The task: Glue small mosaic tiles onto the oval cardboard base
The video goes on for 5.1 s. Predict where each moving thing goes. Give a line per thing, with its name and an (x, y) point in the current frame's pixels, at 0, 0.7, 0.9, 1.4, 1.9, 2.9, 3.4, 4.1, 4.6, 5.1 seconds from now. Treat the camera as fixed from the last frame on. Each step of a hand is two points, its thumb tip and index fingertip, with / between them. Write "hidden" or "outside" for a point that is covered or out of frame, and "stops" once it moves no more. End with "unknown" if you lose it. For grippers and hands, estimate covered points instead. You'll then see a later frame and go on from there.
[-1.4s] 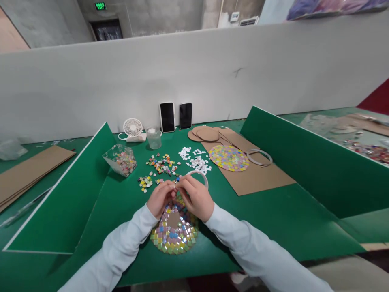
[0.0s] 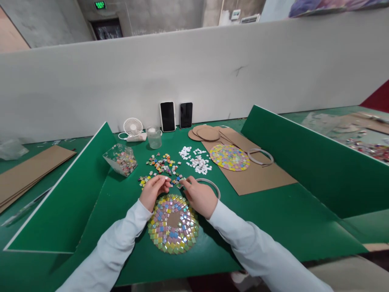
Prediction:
small mosaic tile: (168, 179) (175, 184) (175, 185) stops
left hand: (168, 177)/(170, 181) (175, 183)/(176, 187) (176, 186)/(178, 189) (175, 190)/(179, 192) (176, 191)/(178, 194) (176, 192)/(178, 194) (176, 192)/(178, 195) (174, 187)/(178, 191) stops
right hand: (187, 190)/(181, 184) (179, 187)/(176, 188) (179, 187)/(176, 189) (179, 188)/(177, 190) (180, 188)/(178, 191) (180, 190)/(179, 193) (180, 192)/(180, 196) (179, 189)/(178, 192) stops

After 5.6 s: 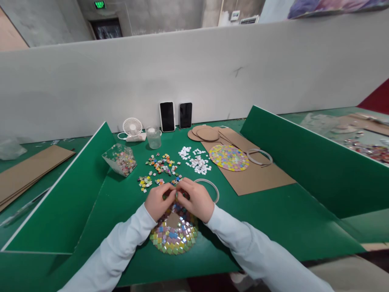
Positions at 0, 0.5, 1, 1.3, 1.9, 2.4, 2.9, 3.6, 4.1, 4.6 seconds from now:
left hand: (175, 190)/(176, 195) (174, 190)/(176, 194) (176, 186)/(177, 192) (176, 186)/(177, 188) (174, 185)/(176, 185) (174, 185)/(174, 186) (175, 184)/(174, 187) (175, 190)/(176, 193) (177, 193)/(178, 195) (176, 192)/(174, 199)
right hand: (179, 192)/(177, 194) (179, 191)/(178, 195) (181, 188)/(181, 190) (181, 186)/(182, 188) (192, 170)/(193, 172) (204, 170)/(203, 172) (205, 169)/(202, 170) stops

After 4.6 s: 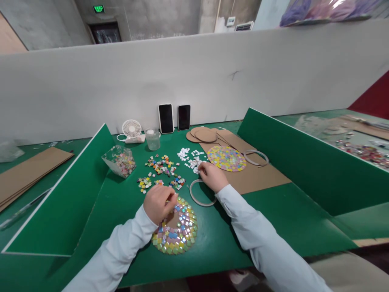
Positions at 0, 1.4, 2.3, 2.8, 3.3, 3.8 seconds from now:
small mosaic tile: (176, 193) (176, 190) (177, 191) (178, 195) (181, 185) (181, 183)
left hand: (175, 192)/(174, 199) (177, 193)/(176, 194) (179, 195)/(175, 197) (181, 198)/(172, 197) (175, 192)/(174, 194) (177, 199)/(176, 202)
right hand: (202, 171)/(198, 171) (191, 176)/(189, 178) (178, 192)/(178, 195) (178, 197)/(179, 199) (179, 186)/(181, 188) (181, 183)/(183, 185)

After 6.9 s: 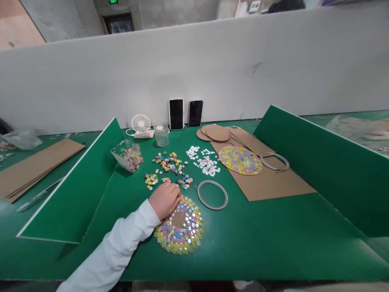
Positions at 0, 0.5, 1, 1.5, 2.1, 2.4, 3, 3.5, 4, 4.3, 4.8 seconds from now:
small mosaic tile: hidden hidden hidden (191, 183) (201, 170) (206, 165) (190, 187) (182, 213) stops
left hand: (181, 196)/(178, 200) (179, 196)/(176, 199) (179, 196)/(177, 199) (178, 195)/(178, 199) (187, 176)/(185, 180) (205, 171)/(202, 169) (179, 168)/(185, 170) (165, 179)/(168, 180) (169, 185)/(172, 185) (170, 188)/(174, 188) (171, 188)/(173, 188)

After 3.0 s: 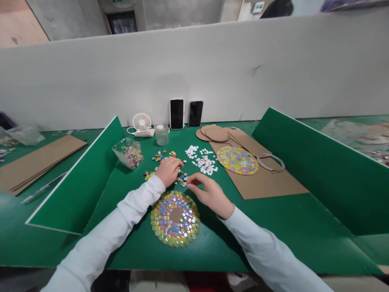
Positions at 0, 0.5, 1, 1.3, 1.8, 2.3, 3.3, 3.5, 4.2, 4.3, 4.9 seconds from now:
small mosaic tile: (187, 184) (179, 208) (179, 210) (180, 209) (180, 210) (180, 210) (180, 205) stops
left hand: (177, 166)/(183, 168) (164, 175)/(167, 177) (168, 181)/(171, 182) (169, 184)/(172, 184) (169, 184)/(172, 185) (170, 185)/(171, 185) (171, 197)/(177, 198) (178, 205)/(182, 209) (178, 201)/(180, 205) (179, 203)/(180, 207) (178, 207)/(181, 209)
right hand: (189, 184)/(187, 185) (185, 203)/(178, 210) (192, 207)/(179, 213) (193, 209)/(179, 212) (192, 210)/(179, 212) (188, 214)/(178, 211) (193, 211)/(179, 206) stops

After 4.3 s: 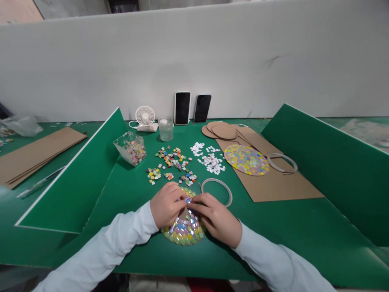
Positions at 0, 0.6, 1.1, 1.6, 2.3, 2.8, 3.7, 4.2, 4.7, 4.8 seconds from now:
left hand: (185, 203)/(185, 207) (183, 208)/(186, 210) (182, 212)/(188, 213) (183, 212)/(188, 211) (182, 211)/(187, 211) (184, 208)/(187, 211) (160, 172)/(162, 167) (154, 175)/(161, 174) (155, 173)/(160, 165) (154, 172)/(160, 165)
right hand: (201, 212)/(185, 207) (199, 211)/(184, 207) (199, 211)/(184, 207) (201, 211)/(184, 207) (202, 212)/(184, 206) (211, 194)/(199, 189) (212, 188)/(203, 184) (211, 188)/(202, 186) stops

